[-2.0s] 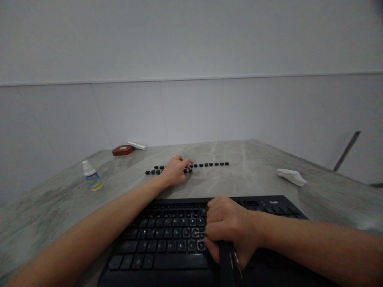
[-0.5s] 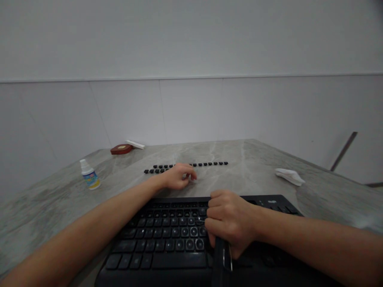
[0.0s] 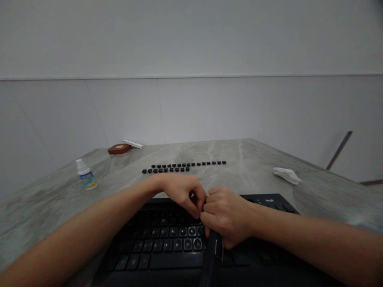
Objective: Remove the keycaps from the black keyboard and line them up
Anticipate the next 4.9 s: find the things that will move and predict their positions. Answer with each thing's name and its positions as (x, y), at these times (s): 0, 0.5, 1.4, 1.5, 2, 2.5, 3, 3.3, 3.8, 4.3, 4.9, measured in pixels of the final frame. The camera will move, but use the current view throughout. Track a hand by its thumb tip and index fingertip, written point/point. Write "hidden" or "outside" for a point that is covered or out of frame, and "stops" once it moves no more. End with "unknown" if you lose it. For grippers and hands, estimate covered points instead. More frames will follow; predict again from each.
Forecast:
black keycap puller: (213, 250) (237, 232) (243, 237) (243, 235) (240, 236) (235, 222) (234, 220) (232, 216) (234, 216) (233, 218) (229, 208)
left hand: (198, 219)/(197, 218) (194, 220)/(193, 218) (195, 217)/(196, 215) (195, 215)/(195, 214) (196, 215)/(195, 212) (196, 212)/(201, 210) (192, 209)/(201, 210) (192, 208)/(200, 209) (192, 209)/(199, 209) (194, 209)/(198, 209) (196, 209)/(199, 209)
right hand: (207, 230)/(211, 224) (216, 225)/(205, 212) (222, 227)/(210, 221) (222, 226)/(210, 221) (221, 221)/(210, 217) (216, 215)/(208, 210) (215, 216)/(209, 211) (216, 214)/(211, 211) (220, 214)/(211, 212) (219, 215)/(205, 213) (213, 210)/(208, 216)

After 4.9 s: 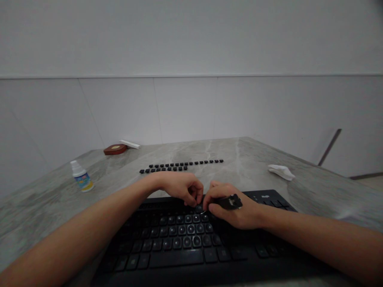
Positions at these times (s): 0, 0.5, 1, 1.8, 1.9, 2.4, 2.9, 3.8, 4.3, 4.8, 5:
black keycap puller: (226, 204) (220, 188) (221, 185) (222, 185) (222, 185) (210, 191) (208, 204) (208, 195) (209, 192) (219, 185) (217, 185)
left hand: (194, 206)/(197, 207) (194, 207)/(197, 207) (193, 206)/(197, 207) (197, 207)/(199, 206) (201, 210)/(199, 206) (201, 213)/(201, 210) (195, 207)/(199, 209) (196, 207)/(193, 210) (200, 208)/(201, 211) (210, 209)/(205, 211) (209, 207)/(203, 209)
right hand: (211, 207)/(206, 213) (202, 199)/(217, 216) (202, 193)/(218, 212) (206, 195)/(217, 211) (207, 196)/(217, 211) (200, 205)/(215, 210) (206, 212)/(219, 217) (198, 207)/(219, 210) (208, 207)/(218, 210) (214, 198)/(226, 201) (215, 199)/(226, 203)

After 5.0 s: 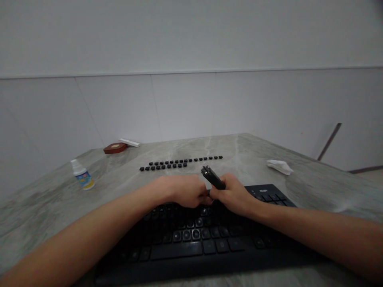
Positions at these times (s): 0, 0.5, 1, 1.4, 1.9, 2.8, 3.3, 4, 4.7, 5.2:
black keycap puller: (215, 180) (224, 179) (226, 179) (224, 180) stops
left hand: (208, 202)/(202, 204) (203, 211)/(199, 204) (195, 175)/(197, 179) (192, 174)/(196, 176) (193, 171)/(196, 175) (186, 176)/(193, 176) (192, 174)/(191, 175) (183, 177)/(200, 163) (190, 172)/(192, 175) (182, 173)/(196, 167)
right hand: (213, 194)/(224, 198) (216, 187)/(230, 192) stops

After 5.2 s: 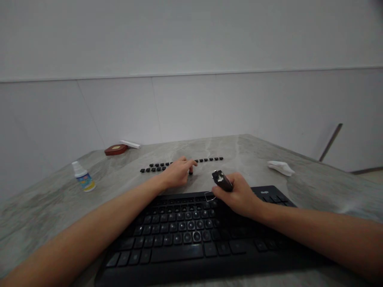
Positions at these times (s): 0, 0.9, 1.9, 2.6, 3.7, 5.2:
black keycap puller: (224, 183) (223, 183) (223, 183) (223, 183) (220, 192) (211, 196)
left hand: (183, 174)/(197, 168) (183, 176)/(194, 154) (181, 172)/(191, 148) (182, 174)/(193, 153) (189, 184)/(196, 190) (194, 195)/(203, 201)
right hand: (215, 189)/(231, 195) (215, 189)/(231, 195) (215, 190)/(232, 195) (215, 190)/(231, 195) (215, 197)/(228, 200) (216, 203)/(225, 206)

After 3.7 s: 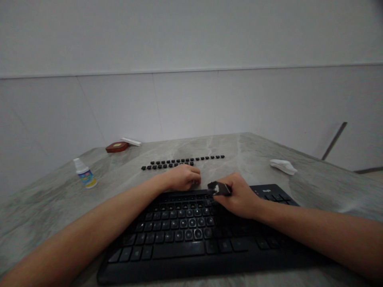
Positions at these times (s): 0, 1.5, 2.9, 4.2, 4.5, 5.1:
black keycap puller: (221, 190) (212, 194) (213, 190) (216, 182) (215, 189) (213, 202)
left hand: (190, 181)/(197, 188) (195, 193)/(204, 199) (205, 197)/(204, 198) (209, 206)/(204, 201) (209, 206)/(211, 202) (206, 201)/(210, 204)
right hand: (216, 195)/(229, 198) (218, 201)/(226, 204) (218, 200)/(227, 203) (214, 197)/(221, 201) (208, 199)/(222, 206) (214, 204)/(225, 212)

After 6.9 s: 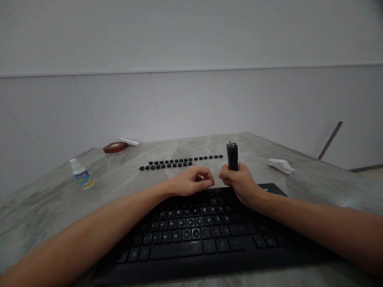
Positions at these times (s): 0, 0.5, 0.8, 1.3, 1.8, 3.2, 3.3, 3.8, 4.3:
black keycap: (205, 179) (211, 186) (210, 185) (204, 182) (200, 180) (199, 179) (199, 180) (199, 180) (201, 188)
left hand: (214, 186)/(212, 187) (214, 192)/(215, 191) (210, 186)/(212, 186) (207, 186)/(210, 188) (206, 189)/(204, 187) (202, 177)/(203, 181) (202, 178)/(202, 182) (200, 176)/(203, 180) (200, 177)/(205, 181)

